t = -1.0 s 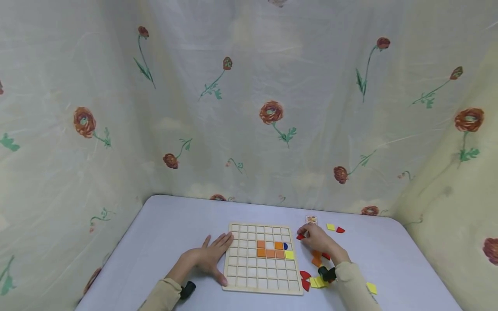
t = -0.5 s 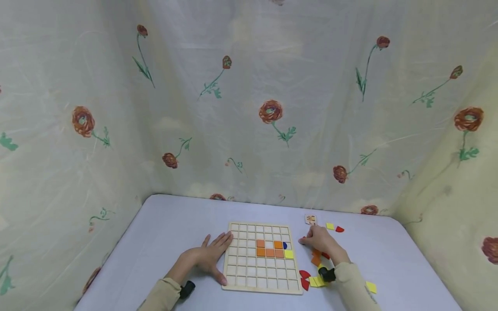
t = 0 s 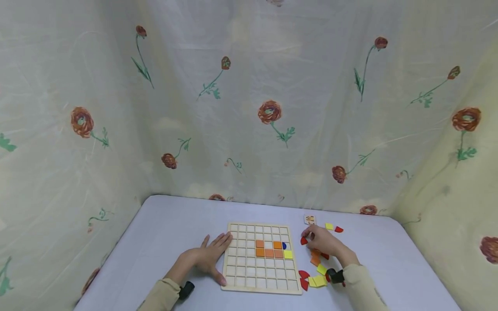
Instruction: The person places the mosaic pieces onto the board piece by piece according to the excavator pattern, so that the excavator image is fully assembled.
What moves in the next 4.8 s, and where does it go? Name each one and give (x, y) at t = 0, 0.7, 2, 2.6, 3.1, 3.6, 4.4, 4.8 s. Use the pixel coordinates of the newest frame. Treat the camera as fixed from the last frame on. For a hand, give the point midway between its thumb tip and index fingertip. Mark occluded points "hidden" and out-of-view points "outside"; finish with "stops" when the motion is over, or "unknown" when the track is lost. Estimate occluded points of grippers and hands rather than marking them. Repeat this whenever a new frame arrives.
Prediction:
red quarter-circle tile: (304, 241) (299, 240) (269, 245) stops
red quarter-circle tile: (338, 229) (338, 229) (338, 229) (339, 229) (339, 229) (338, 234) (339, 239) (330, 237)
right hand: (306, 235) (300, 236) (272, 237) (316, 224) (340, 225) (339, 230) (338, 234) (329, 234)

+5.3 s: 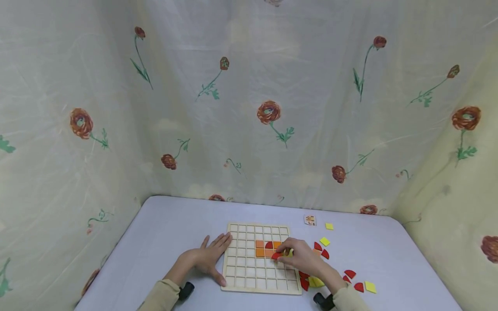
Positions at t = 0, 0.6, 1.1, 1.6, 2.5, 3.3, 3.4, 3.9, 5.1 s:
red quarter-circle tile: (276, 256) (261, 262) stops
yellow square tile: (324, 241) (324, 241) (324, 241) (324, 240) (323, 238) (275, 263) (273, 264) stops
right hand: (280, 248) (265, 255) (268, 252) (317, 228) (322, 234) (277, 257) (275, 258) (271, 255) (331, 222)

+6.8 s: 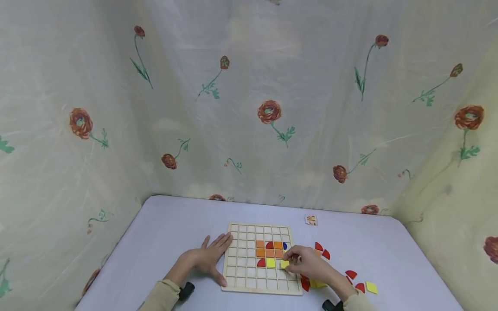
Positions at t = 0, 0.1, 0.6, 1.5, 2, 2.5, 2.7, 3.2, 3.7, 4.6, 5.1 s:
red quarter-circle tile: (318, 246) (318, 246) (318, 246) (318, 246) (318, 244) (304, 248) (294, 258) (290, 262) stops
right hand: (287, 257) (285, 258) (281, 256) (321, 239) (317, 240) (303, 244) (293, 253) (289, 257) (289, 256) (325, 250) (325, 249)

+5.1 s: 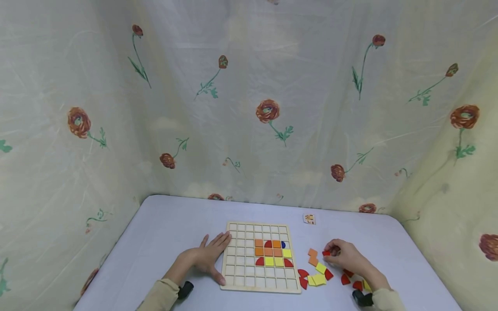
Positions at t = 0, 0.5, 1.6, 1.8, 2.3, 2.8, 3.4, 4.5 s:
red quarter-circle tile: (327, 252) (301, 262) (289, 272) stops
yellow square tile: (318, 279) (318, 279) (318, 279) (318, 279) (318, 279) (319, 279) (316, 271) (282, 272)
right hand: (324, 248) (300, 256) (290, 265) (290, 264) (310, 259) (318, 274) (313, 266) (281, 265)

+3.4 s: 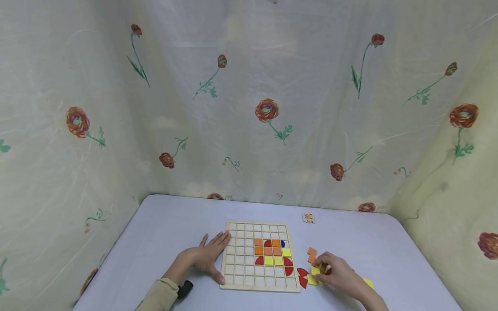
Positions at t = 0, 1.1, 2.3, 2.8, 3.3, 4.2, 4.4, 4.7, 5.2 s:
yellow square tile: (315, 270) (281, 271) stops
yellow square tile: (369, 282) (369, 282) (369, 282) (369, 282) (368, 282) (367, 281) (361, 276) (330, 270) (281, 270)
right hand: (313, 265) (280, 264) (282, 264) (282, 264) (317, 264) (362, 273) (355, 269) (328, 264) (283, 262)

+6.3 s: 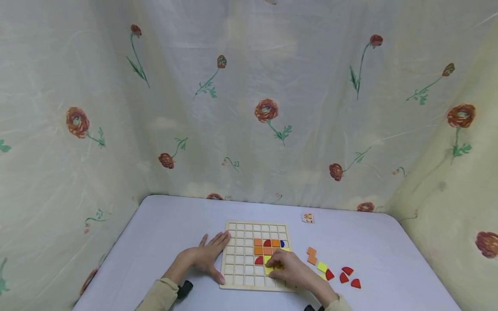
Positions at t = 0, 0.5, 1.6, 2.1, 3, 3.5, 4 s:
red quarter-circle tile: (329, 275) hidden (329, 271) (330, 272) (263, 270) stops
right hand: (270, 263) (294, 258) (328, 266) (328, 266) (266, 265) (262, 263) (262, 263)

